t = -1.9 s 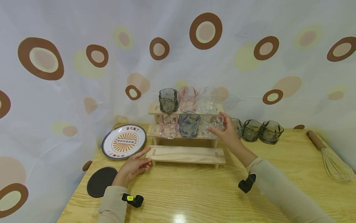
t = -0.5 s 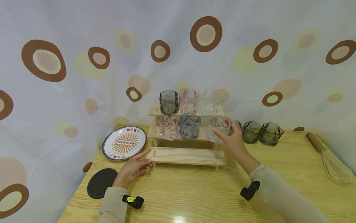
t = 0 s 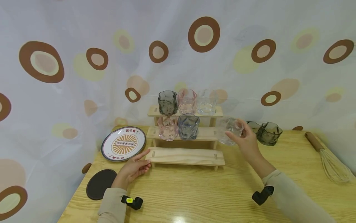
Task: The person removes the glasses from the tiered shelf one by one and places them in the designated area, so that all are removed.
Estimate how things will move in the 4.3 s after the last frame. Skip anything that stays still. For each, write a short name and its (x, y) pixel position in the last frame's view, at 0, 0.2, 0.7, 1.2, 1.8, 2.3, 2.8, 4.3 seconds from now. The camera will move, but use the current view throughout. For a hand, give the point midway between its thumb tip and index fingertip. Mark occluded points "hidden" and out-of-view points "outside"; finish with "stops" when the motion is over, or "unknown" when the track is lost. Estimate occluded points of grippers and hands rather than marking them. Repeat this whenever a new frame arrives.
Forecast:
clear textured glass: (230, 131) (239, 132) (263, 131) (288, 132) (301, 133) (298, 133) (292, 133) (290, 135)
right hand: (234, 124) (242, 124) (266, 124) (290, 124) (300, 127) (298, 126) (294, 128) (290, 131)

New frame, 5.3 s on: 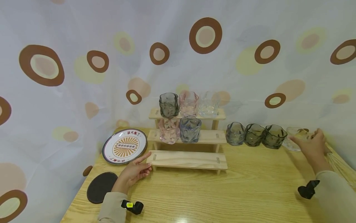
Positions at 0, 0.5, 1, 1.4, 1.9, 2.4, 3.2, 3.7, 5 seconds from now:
blue-gray textured glass: (190, 130) (190, 130) (190, 130) (190, 130) (190, 130) (190, 130) (190, 129) (191, 129) (216, 135)
right hand: (304, 131) (297, 129) (276, 129) (255, 131) (228, 129) (208, 126) (196, 123) (195, 123) (219, 128)

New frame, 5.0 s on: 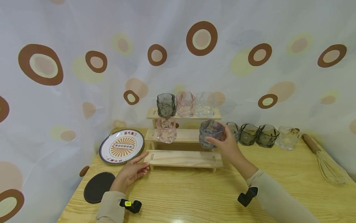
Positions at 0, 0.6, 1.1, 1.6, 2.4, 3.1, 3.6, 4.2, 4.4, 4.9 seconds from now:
blue-gray textured glass: (212, 134) (233, 135) (242, 143) (238, 145) (236, 146) stops
right hand: (215, 127) (237, 129) (244, 136) (241, 138) (239, 140) (239, 141) (239, 141) (246, 131) (243, 130) (226, 128)

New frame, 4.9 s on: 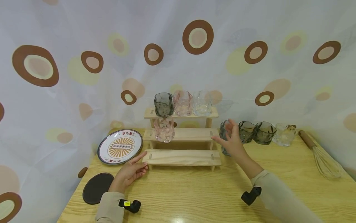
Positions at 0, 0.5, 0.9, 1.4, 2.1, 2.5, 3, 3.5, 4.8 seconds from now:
pink textured glass: (164, 129) (164, 129) (164, 129) (164, 129) (165, 129) (165, 129) (167, 130) (175, 132) (239, 127)
right hand: (224, 126) (205, 127) (188, 127) (175, 126) (171, 123) (171, 123) (172, 123) (179, 126) (243, 121)

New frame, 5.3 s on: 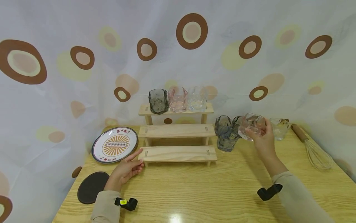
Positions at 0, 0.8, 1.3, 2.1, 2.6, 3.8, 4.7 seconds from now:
pink textured glass: (252, 127) (253, 137) (249, 140) (248, 140) stops
right hand: (257, 120) (256, 131) (253, 134) (252, 135) (252, 135) (258, 126) (234, 104)

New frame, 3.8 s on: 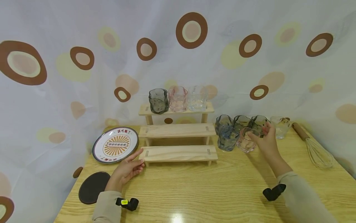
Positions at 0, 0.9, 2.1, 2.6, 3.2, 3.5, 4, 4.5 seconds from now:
clear textured glass: (197, 98) (197, 98) (198, 98) (201, 98) (204, 99) (210, 100) (229, 105) (253, 113)
right hand: (259, 125) (235, 103) (202, 93) unknown

